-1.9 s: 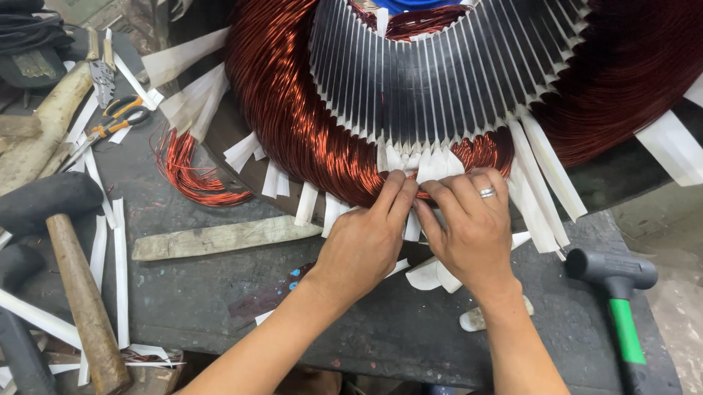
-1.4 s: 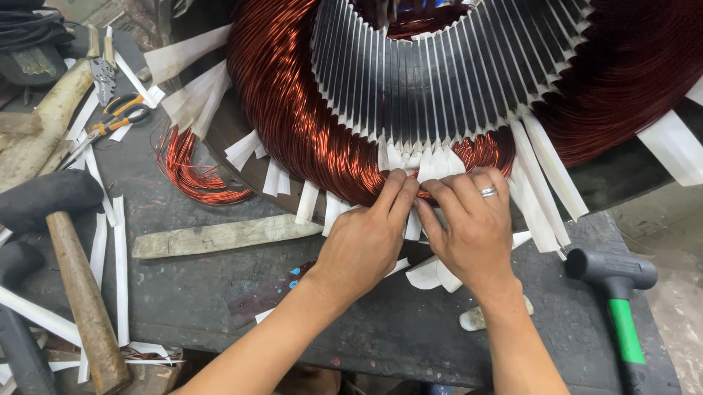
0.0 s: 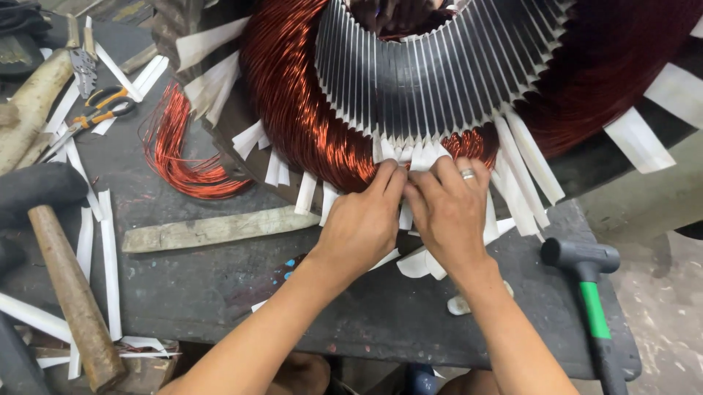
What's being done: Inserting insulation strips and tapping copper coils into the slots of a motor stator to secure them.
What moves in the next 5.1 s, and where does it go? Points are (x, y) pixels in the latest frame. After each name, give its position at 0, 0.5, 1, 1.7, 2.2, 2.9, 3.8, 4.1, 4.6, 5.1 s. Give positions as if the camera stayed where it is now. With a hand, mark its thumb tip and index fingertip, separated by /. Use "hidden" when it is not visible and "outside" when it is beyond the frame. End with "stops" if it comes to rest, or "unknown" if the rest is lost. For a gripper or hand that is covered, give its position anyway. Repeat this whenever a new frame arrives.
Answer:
left hand: (388, 210)/(400, 175) (382, 214)/(404, 175) (385, 224)/(405, 180) (387, 222)/(403, 174) (388, 226)/(402, 177) (393, 229)/(403, 176) (394, 223)/(406, 170) (391, 224)/(407, 167) (393, 217)/(414, 165) (395, 218)/(416, 165)

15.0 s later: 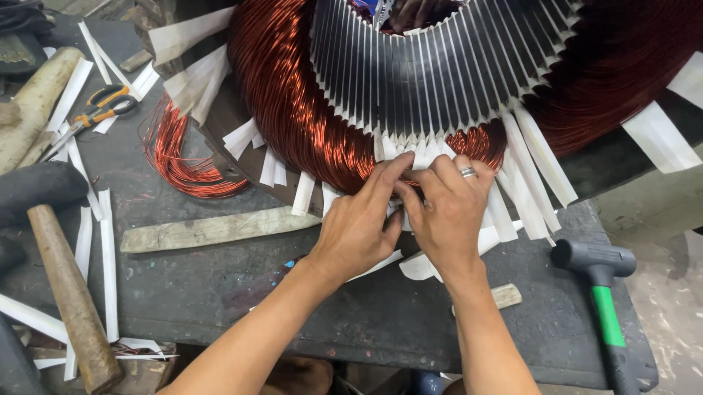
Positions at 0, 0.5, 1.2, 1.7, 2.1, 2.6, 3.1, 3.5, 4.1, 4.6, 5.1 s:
left hand: (394, 217)/(412, 153) (394, 209)/(411, 172) (397, 217)/(416, 175) (392, 212)/(412, 170) (390, 212)/(411, 169) (391, 211)/(414, 169) (392, 210)/(415, 168) (390, 209)/(414, 166) (391, 206)/(403, 177) (395, 211)/(413, 180) (396, 210)/(415, 173)

